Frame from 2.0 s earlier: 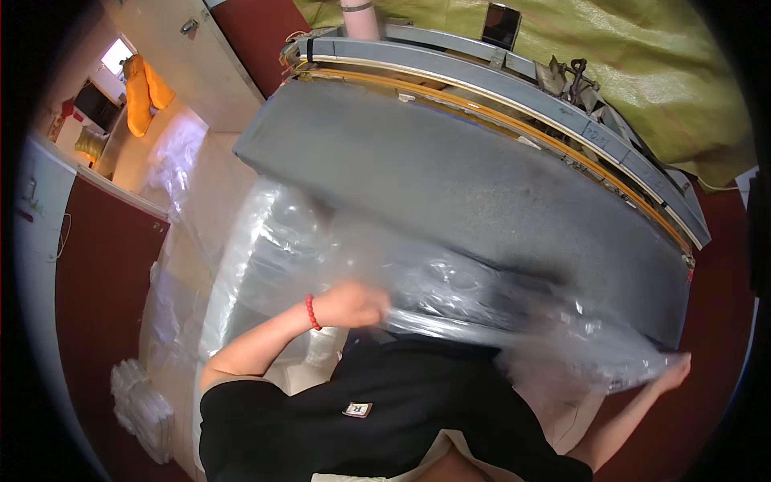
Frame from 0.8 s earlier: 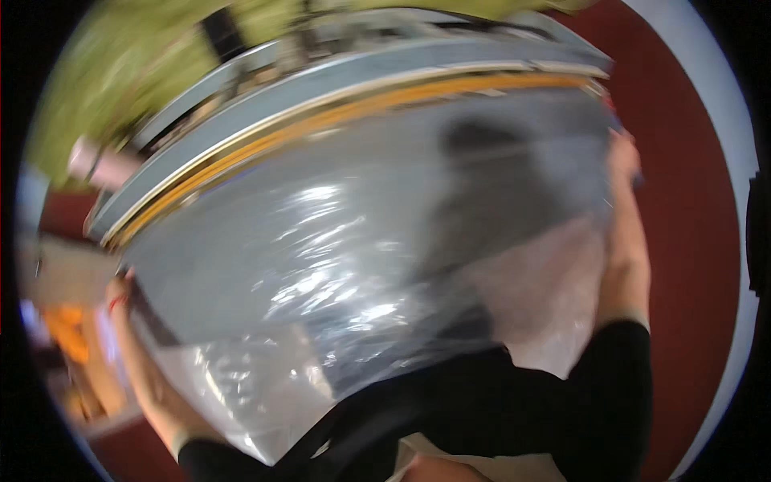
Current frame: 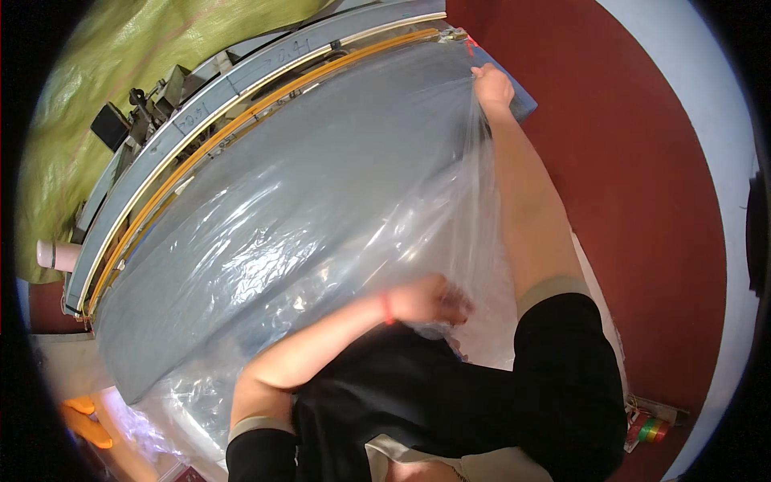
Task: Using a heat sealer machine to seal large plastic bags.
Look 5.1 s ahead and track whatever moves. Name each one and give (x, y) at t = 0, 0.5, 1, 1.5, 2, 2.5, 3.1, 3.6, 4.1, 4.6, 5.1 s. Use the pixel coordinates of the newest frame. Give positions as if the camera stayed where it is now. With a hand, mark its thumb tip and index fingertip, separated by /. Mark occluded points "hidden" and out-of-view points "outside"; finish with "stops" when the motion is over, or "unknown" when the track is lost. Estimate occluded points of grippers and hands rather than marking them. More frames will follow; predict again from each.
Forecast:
large clear plastic bag: (325, 247) (231, 349) (184, 364) (235, 313) (292, 294) (220, 331) (240, 291) (249, 289) (250, 266) (264, 235) (252, 243)
left hand: (460, 320)/(466, 305) (134, 469)/(110, 451) unknown
right hand: (476, 69)/(486, 74) (482, 67)/(490, 72) (482, 64)/(491, 70) (485, 65)/(495, 70) (488, 62)/(499, 65) (490, 63)/(500, 67) (492, 66)/(500, 71) (534, 71)/(527, 77) (532, 56)/(529, 52) (420, 35)/(421, 39) (444, 23)/(443, 29)

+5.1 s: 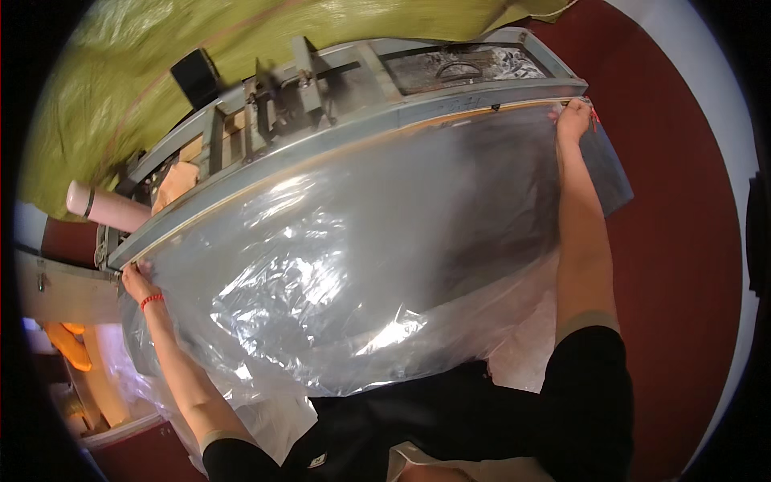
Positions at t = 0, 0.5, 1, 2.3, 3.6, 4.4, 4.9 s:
large clear plastic bag: (361, 271) (312, 317) (285, 384) (412, 272) (418, 286) (394, 301) (313, 376)
left hand: (129, 261)/(134, 259) (137, 306)/(139, 303) (167, 387)/(167, 379) (126, 304)/(118, 308) (429, 350)/(433, 339) (252, 389)/(252, 358) unknown
right hand: (575, 96)/(570, 100) (622, 127)/(627, 123) (187, 327)/(188, 313) (619, 169)/(620, 171) (610, 162)/(613, 164) (606, 158)/(612, 160) (605, 154)/(610, 156)

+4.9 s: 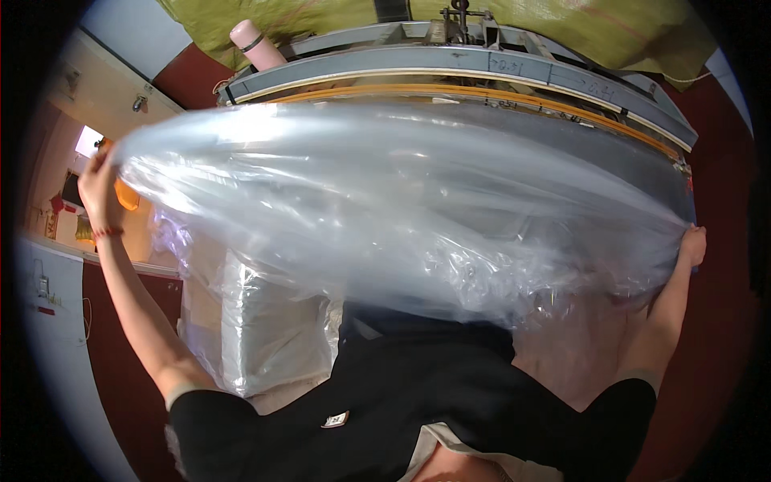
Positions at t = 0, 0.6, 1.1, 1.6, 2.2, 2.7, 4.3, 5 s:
large clear plastic bag: (404, 217) (427, 225) (424, 232) (412, 224) (432, 236) (429, 236) (426, 227) (455, 200)
left hand: (113, 152)/(111, 149) (237, 226)/(243, 195) (257, 170)/(233, 145) (196, 148)/(200, 127) (291, 301)/(290, 288) (278, 258)/(299, 233) (329, 137)/(327, 126) (245, 98)/(251, 103)
right hand: (695, 224)/(698, 230) (696, 227)/(699, 232) (696, 224)/(699, 231) (697, 225)/(700, 231) (697, 223)/(702, 229) (697, 225)/(701, 232) (707, 241)/(706, 244) (709, 190)/(708, 197)

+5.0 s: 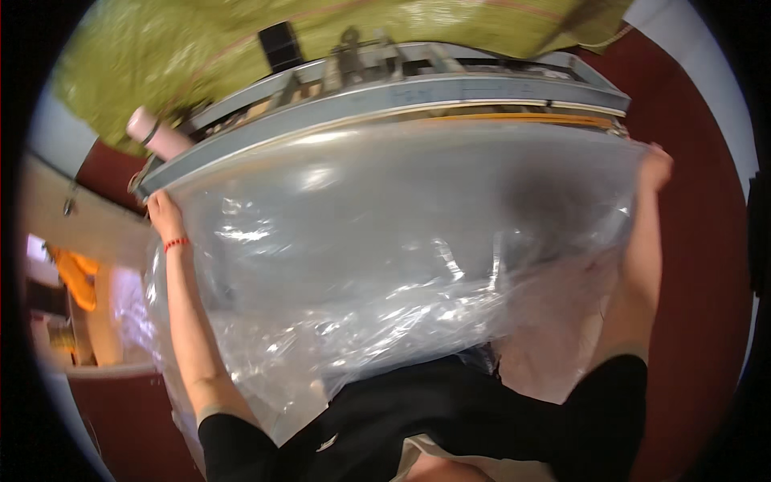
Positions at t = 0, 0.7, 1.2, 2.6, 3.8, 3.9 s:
large clear plastic bag: (392, 253) (398, 246) (369, 269) (323, 312) (461, 271) (448, 276)
left hand: (160, 191)/(167, 195) (172, 199)/(175, 203) (175, 223)/(176, 222) (75, 269)/(72, 267) (452, 315)/(486, 267) (224, 253)/(237, 189)
right hand: (653, 144)/(652, 150) (626, 126)/(627, 126) (643, 141)/(643, 141) (680, 207)/(677, 214) (648, 187)/(650, 192) (650, 190)/(655, 194)

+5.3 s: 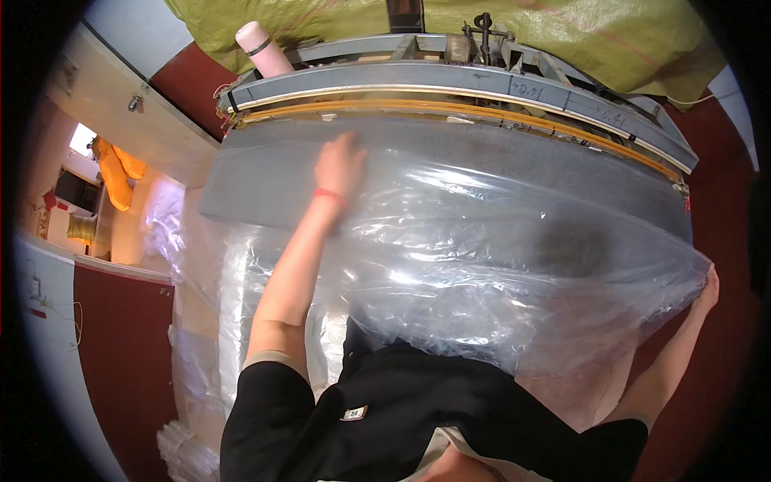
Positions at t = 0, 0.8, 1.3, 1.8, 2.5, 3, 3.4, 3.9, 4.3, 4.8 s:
large clear plastic bag: (458, 259) (474, 220) (471, 221) (478, 249) (410, 286) (427, 233) (411, 237) (511, 249) (527, 250) (434, 300)
left hand: (362, 151)/(356, 146) (287, 107)/(287, 116) (276, 108)/(288, 113) (369, 124)/(373, 136) (361, 168)/(347, 168) (281, 215)/(274, 207) (261, 176)/(248, 157) (382, 125)/(383, 120) (648, 287)/(647, 268) (236, 283)/(300, 303)
right hand: (712, 266)/(710, 264) (663, 168)/(663, 176) (673, 172)/(673, 176) (720, 231)/(726, 235) (384, 176)/(373, 166) (669, 196)/(669, 192) (689, 236)/(691, 242) (687, 233)/(687, 235) stops

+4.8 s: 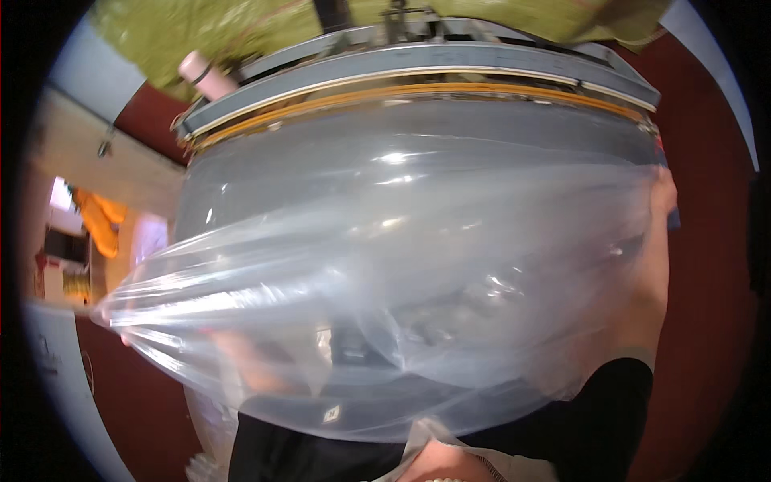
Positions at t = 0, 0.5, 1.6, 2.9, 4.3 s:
large clear plastic bag: (392, 283) (374, 257) (383, 228) (429, 215) (338, 225)
left hand: (170, 281)/(210, 287) (191, 273)/(201, 257) (261, 192)/(255, 173) (223, 136)/(228, 139) (175, 194)/(171, 185)
right hand: (663, 170)/(663, 171) (662, 170)/(664, 173) (665, 173)/(667, 174) (668, 145)/(668, 155) (373, 142)/(382, 139)

